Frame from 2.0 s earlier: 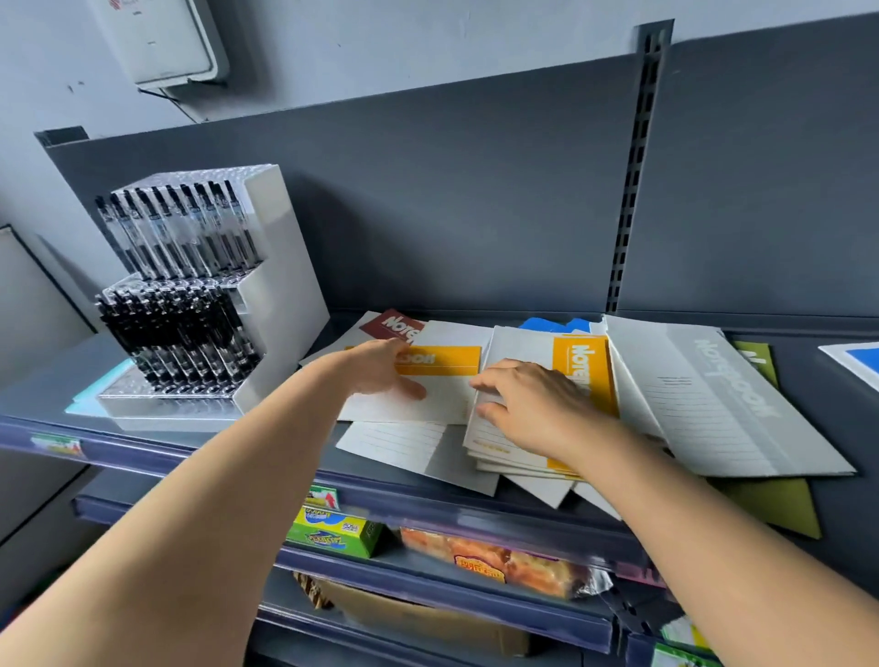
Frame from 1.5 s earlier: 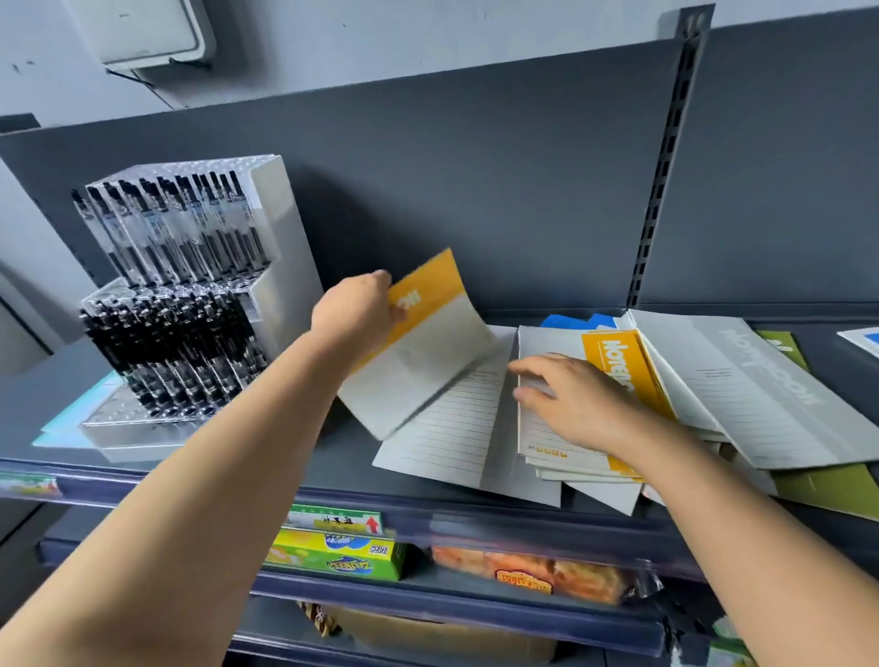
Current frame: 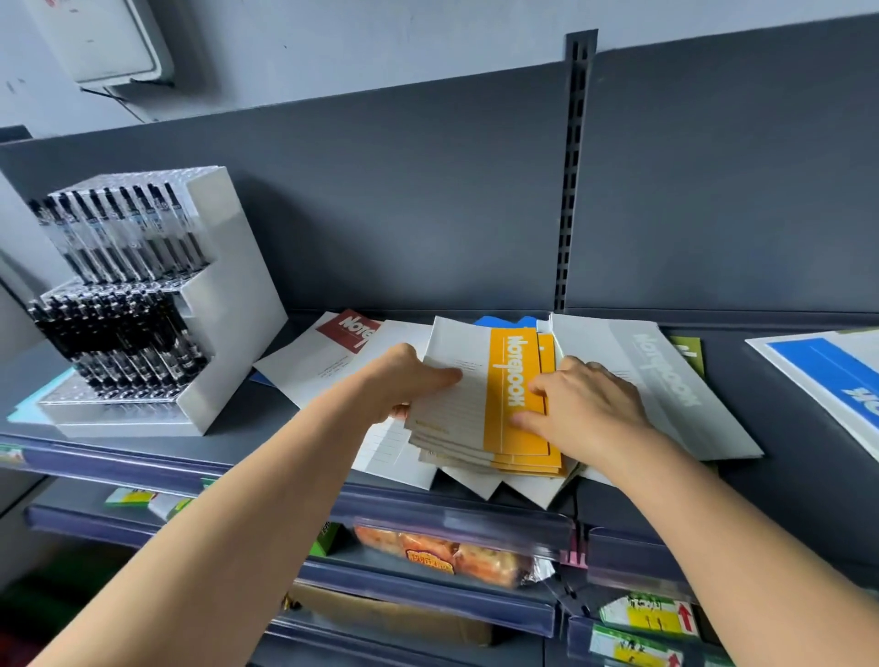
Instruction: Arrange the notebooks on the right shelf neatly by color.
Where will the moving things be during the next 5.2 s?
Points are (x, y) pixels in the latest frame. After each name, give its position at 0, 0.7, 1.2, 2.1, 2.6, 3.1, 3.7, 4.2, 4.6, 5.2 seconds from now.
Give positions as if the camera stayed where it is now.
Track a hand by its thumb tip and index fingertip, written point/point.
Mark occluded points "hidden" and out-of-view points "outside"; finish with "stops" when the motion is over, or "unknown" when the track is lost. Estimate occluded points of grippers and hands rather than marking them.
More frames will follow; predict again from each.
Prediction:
stack of yellow-striped notebooks: (488, 419) (512, 313) (506, 363) (498, 367) (533, 363) (788, 423) hidden hidden hidden hidden
small gray-striped notebooks: (652, 382) (622, 384) (600, 386) (584, 386) (618, 382) outside hidden hidden hidden hidden
left hand: (460, 373)/(435, 381) (475, 307)/(472, 313) (473, 357)/(468, 351) (464, 362)/(457, 357) (501, 351)/(495, 348) (742, 404)/(734, 381) unknown
right hand: (505, 407)/(529, 387) (628, 383)/(645, 363) (633, 374)/(638, 365) (613, 390)/(652, 357) (637, 386)/(648, 363) outside unknown

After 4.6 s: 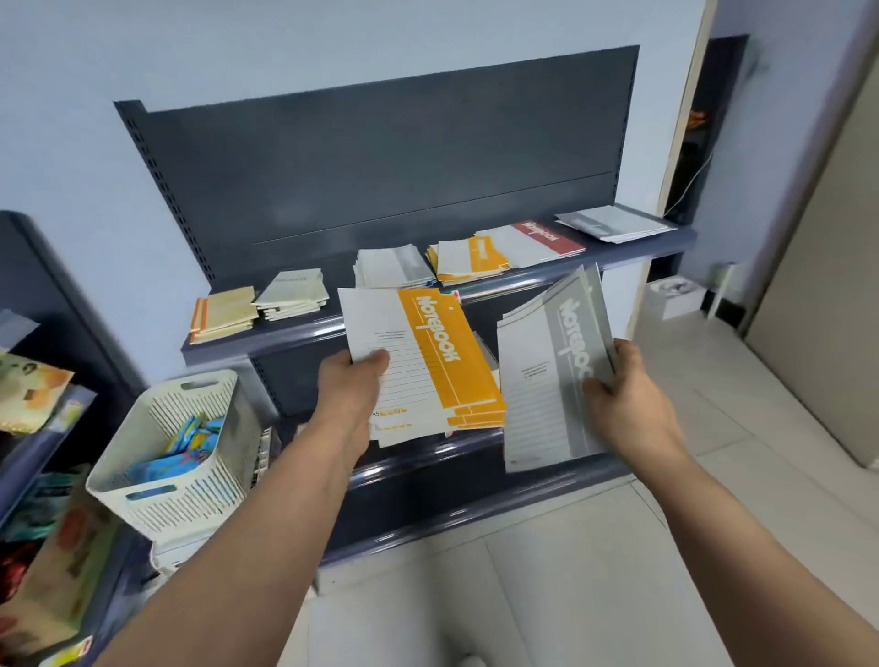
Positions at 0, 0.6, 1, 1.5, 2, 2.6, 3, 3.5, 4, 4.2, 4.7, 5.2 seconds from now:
stack of yellow-striped notebooks: (419, 360) (348, 265) (317, 268) (343, 272) (427, 264) (459, 269) (454, 270) (454, 270) hidden hidden hidden hidden
small gray-striped notebooks: (554, 371) (443, 252) (396, 245) (401, 257) (389, 257) (389, 257) (389, 257) (389, 257) hidden hidden hidden hidden
left hand: (384, 352)/(392, 351) (326, 244)/(326, 243) (296, 241)/(299, 246) (326, 244)/(324, 247) (406, 237)/(404, 235) (451, 245)/(437, 242) (443, 247)/(431, 237) (314, 334)/(298, 331) outside outside unknown
right hand: (594, 378)/(604, 345) (468, 259)/(473, 252) (413, 247)/(419, 239) (415, 257)/(424, 250) (484, 243)/(482, 231) (487, 258)/(478, 247) (483, 254)/(479, 254) (350, 310)/(342, 305) outside outside outside outside

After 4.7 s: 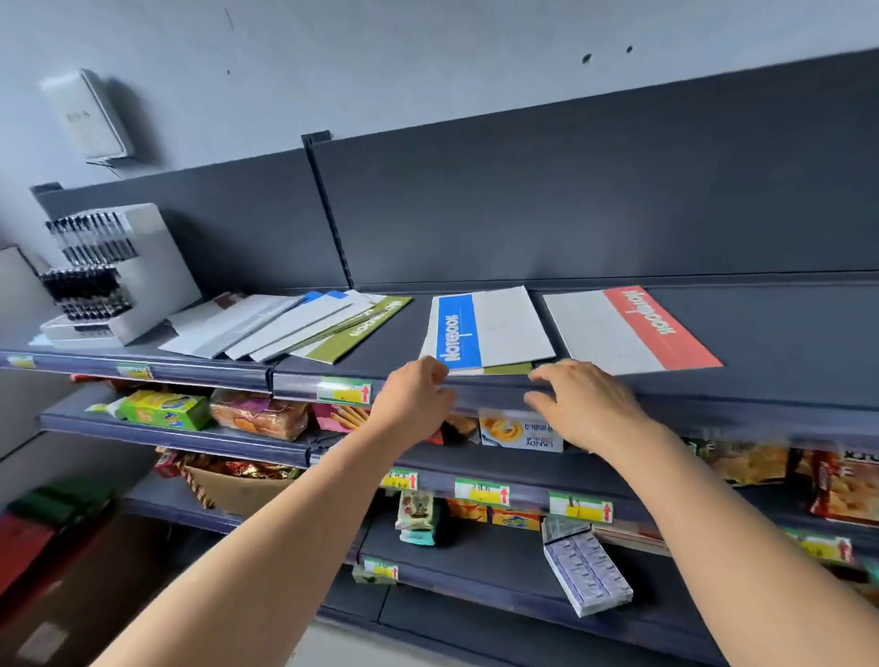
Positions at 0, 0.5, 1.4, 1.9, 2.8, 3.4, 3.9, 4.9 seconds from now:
blue-striped notebook: (485, 329) (486, 326) (448, 328) (477, 336) stops
bunch of blue-striped notebooks: (299, 322) (299, 322) (299, 322) (308, 322) (310, 332) (321, 325) (335, 295) (450, 342)
left hand: (448, 387)/(444, 368) (457, 344)/(439, 351) (406, 335)/(393, 334) (305, 326)/(286, 327) (301, 323)/(287, 327) (312, 310)/(304, 309) (314, 287)/(312, 292) (449, 299)/(452, 272)
right hand: (523, 388)/(527, 368) (509, 353)/(514, 340) (436, 338)/(448, 331) (331, 326)/(334, 315) (311, 332)/(317, 323) (331, 340)/(346, 328) (365, 309)/(367, 296) (464, 331)/(471, 322)

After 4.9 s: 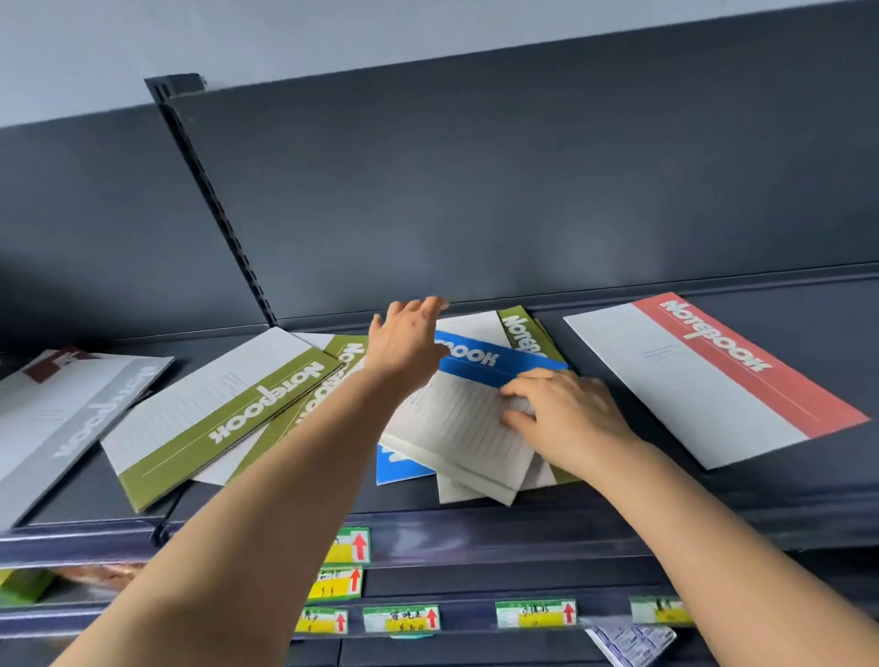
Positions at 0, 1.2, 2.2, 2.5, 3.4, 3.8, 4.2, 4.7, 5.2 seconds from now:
bunch of blue-striped notebooks: (464, 413) (442, 387) (361, 399) (400, 390) stops
large gray-striped notebook: (62, 426) (62, 426) (62, 426) (62, 426) (199, 409) (180, 416) (177, 408) (166, 413) (166, 413)
red-striped notebook: (38, 374) (38, 374) (38, 374) (38, 374) (38, 374) (17, 413) (47, 421) (32, 417) (36, 355)
left hand: (446, 342)/(443, 300) (406, 382)/(387, 378) (310, 395)/(278, 384) (167, 417)/(142, 412) (177, 410)/(182, 434) (86, 419)/(104, 414) (74, 424)/(115, 383) (73, 423)/(90, 371) (37, 362)/outside
right hand: (497, 403)/(496, 382) (463, 417)/(492, 368) (362, 413)/(382, 396) (231, 413)/(240, 400) (240, 403)/(232, 386) (188, 418)/(175, 401) (99, 418)/(104, 404) (68, 428)/(130, 393) (100, 318)/(96, 314)

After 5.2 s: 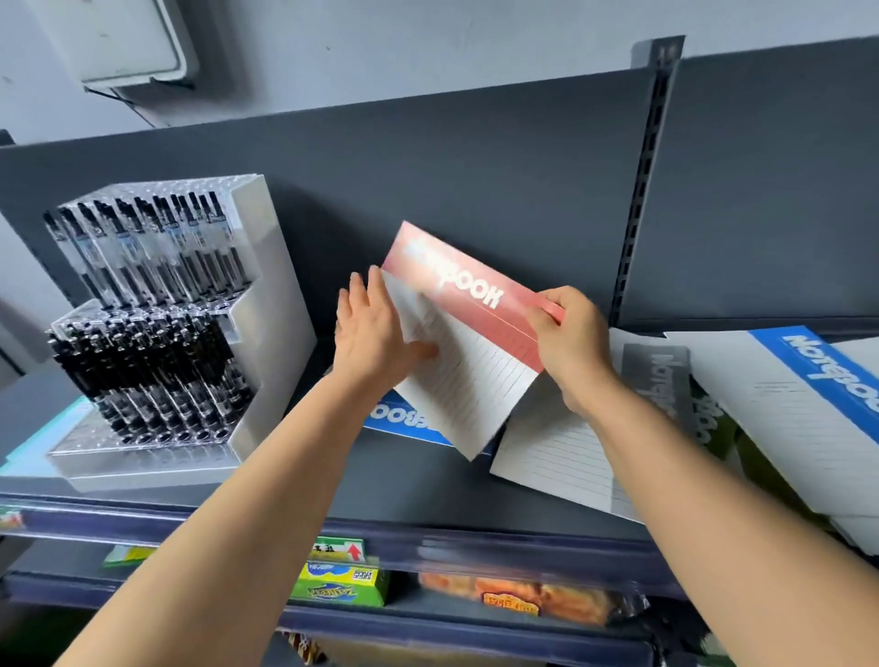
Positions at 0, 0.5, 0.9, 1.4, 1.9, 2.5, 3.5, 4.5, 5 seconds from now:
red-striped notebook: (460, 337) (690, 377) outside outside outside stops
blue-striped notebook: (401, 417) (401, 417) (401, 417) (401, 417) (401, 417) (413, 372) (435, 387) (412, 374) (582, 327)
left hand: (438, 344)/(369, 265) (612, 374)/(608, 349) outside outside (711, 389)/(683, 371) (430, 396)/(425, 392) (418, 367)/(396, 391) (422, 305)/(418, 301) (586, 255)/(580, 255)
right hand: (535, 303)/(530, 298) (782, 390)/(777, 365) outside outside (841, 397)/(809, 381) (502, 420)/(486, 416) (473, 413)/(478, 417) (513, 398)/(501, 354) (700, 361)/(710, 326)

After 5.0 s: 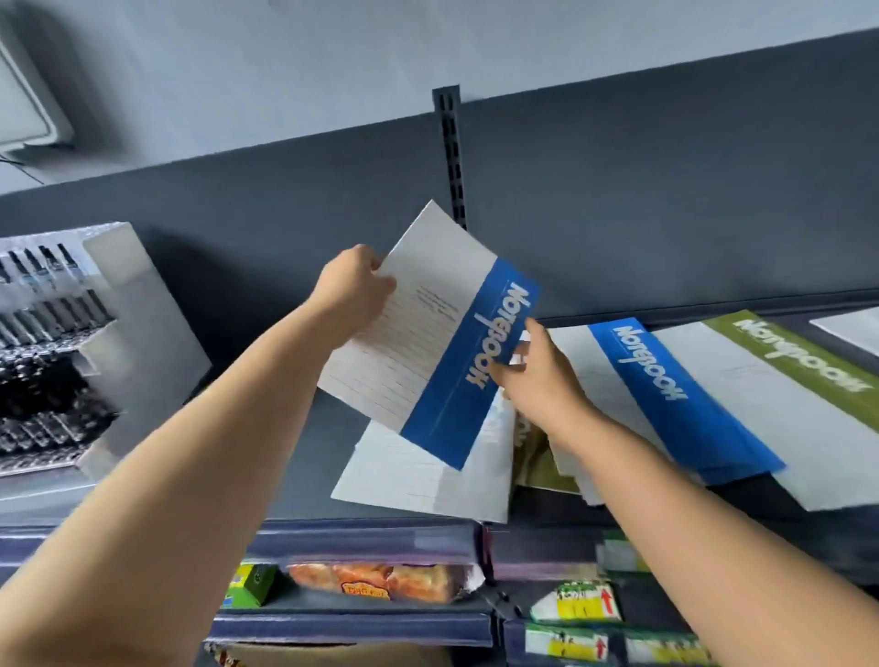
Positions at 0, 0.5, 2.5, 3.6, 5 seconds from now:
bunch of blue-striped notebooks: (652, 402) (663, 419) (380, 414) (517, 416) hidden
large gray-striped notebook: (426, 474) (426, 474) (475, 422) (614, 398) hidden
blue-striped notebook: (433, 334) (653, 400) hidden hidden hidden
bunch of green-striped notebooks: (538, 457) (538, 457) (538, 457) (628, 405) hidden
left hand: (384, 274)/(384, 274) (554, 383)/(532, 388) (335, 390)/(336, 392) (453, 397)/(458, 397) unknown
right hand: (484, 358)/(501, 327) (666, 402)/(677, 369) (518, 406)/(509, 401) (614, 398)/(620, 378) unknown

